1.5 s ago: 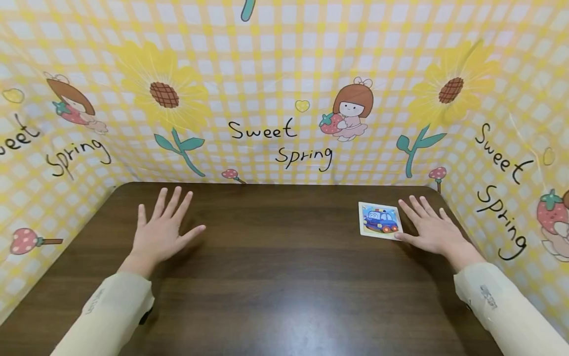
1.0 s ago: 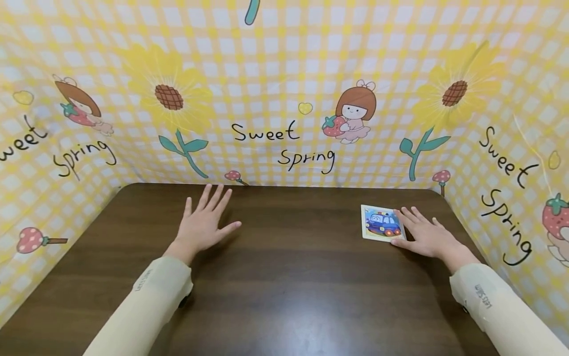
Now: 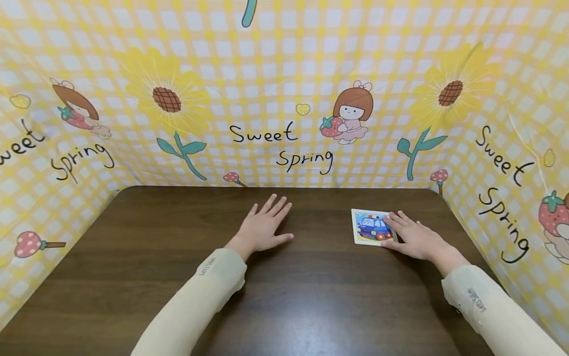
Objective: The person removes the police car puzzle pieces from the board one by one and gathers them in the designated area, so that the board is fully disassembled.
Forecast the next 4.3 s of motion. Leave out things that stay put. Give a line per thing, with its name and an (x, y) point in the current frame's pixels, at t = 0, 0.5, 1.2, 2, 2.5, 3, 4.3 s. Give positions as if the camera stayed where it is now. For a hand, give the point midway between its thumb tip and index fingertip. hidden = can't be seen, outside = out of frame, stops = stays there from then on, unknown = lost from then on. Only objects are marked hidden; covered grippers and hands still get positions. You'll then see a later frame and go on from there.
police car puzzle board: (373, 227) (363, 231) (348, 240) (329, 251) (318, 262) (308, 277) (302, 293)
light blue corner puzzle piece with yellow spot: (360, 218) (350, 220) (335, 229) (317, 239) (307, 250) (296, 263) (288, 277)
puzzle piece with red siren light: (372, 219) (362, 221) (346, 229) (328, 239) (318, 249) (308, 262) (302, 276)
sky blue corner puzzle piece: (382, 219) (371, 220) (356, 228) (338, 238) (330, 248) (321, 261) (314, 275)
dark blue puzzle piece with car hood: (361, 227) (351, 231) (335, 240) (316, 251) (306, 262) (295, 277) (287, 292)

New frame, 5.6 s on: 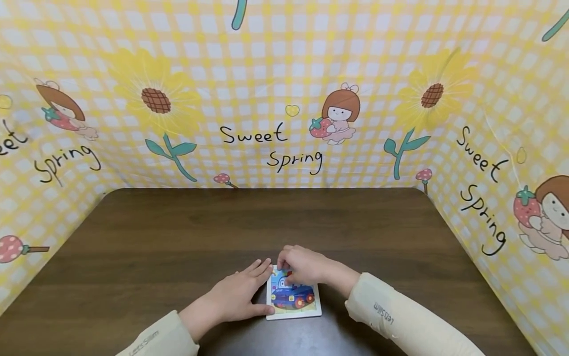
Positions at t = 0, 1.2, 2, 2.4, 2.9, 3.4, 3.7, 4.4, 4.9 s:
light blue corner puzzle piece with yellow spot: (278, 276) (278, 277) (278, 276) (278, 275) (278, 274) (282, 271) (289, 264) (322, 251) (330, 255)
right hand: (273, 275) (272, 277) (269, 275) (268, 275) (269, 271) (274, 267) (279, 259) (313, 245) (321, 249)

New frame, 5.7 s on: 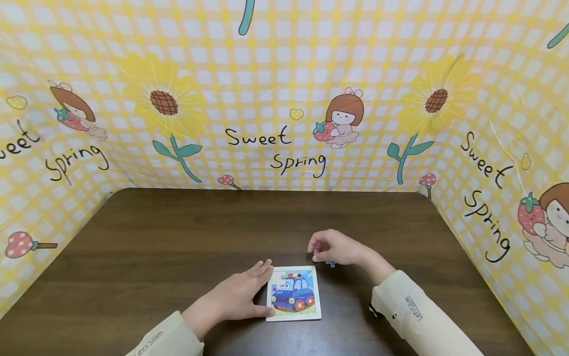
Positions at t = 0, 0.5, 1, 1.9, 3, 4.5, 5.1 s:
puzzle piece with red siren light: (293, 277) (293, 277) (292, 277) (290, 274) (291, 274) (322, 253) (340, 250)
right hand: (303, 255) (283, 266) (278, 278) (278, 277) (279, 277) (308, 250) (327, 246)

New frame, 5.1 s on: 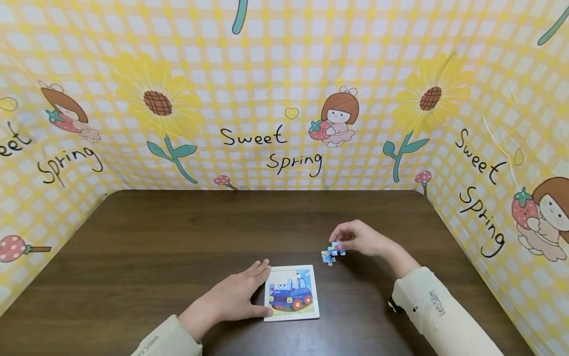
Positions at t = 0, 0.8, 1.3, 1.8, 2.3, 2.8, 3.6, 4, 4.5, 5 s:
puzzle piece with red siren light: (337, 248) (346, 254) stops
right hand: (324, 244) (333, 250) (330, 246) (308, 255) (289, 272) (291, 282) (291, 281) (289, 276) (289, 272) (291, 266)

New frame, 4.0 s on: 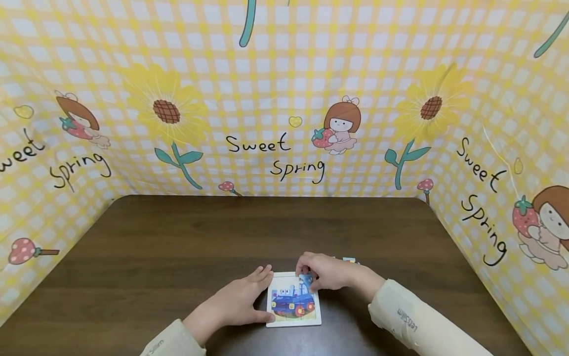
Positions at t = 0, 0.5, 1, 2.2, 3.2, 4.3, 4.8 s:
sky blue corner puzzle piece: (306, 280) (305, 279) (309, 276) (346, 253) (369, 255) (368, 261) (368, 261)
right hand: (292, 281) (292, 277) (294, 271) (332, 247) (354, 250) (335, 250) (300, 261)

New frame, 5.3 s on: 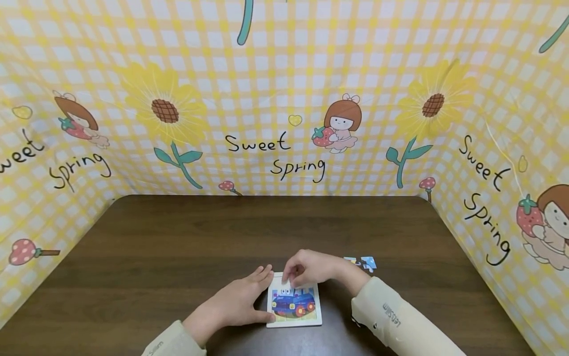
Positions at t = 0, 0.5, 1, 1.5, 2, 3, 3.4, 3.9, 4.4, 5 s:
dark blue puzzle piece with car hood: (279, 298) (279, 298) (282, 296) (282, 295) (281, 293) (309, 286) (322, 281) (333, 281) stops
right hand: (279, 282) (275, 292) (276, 292) (275, 291) (272, 290) (302, 280) (315, 275) (326, 275) (329, 273) (319, 272)

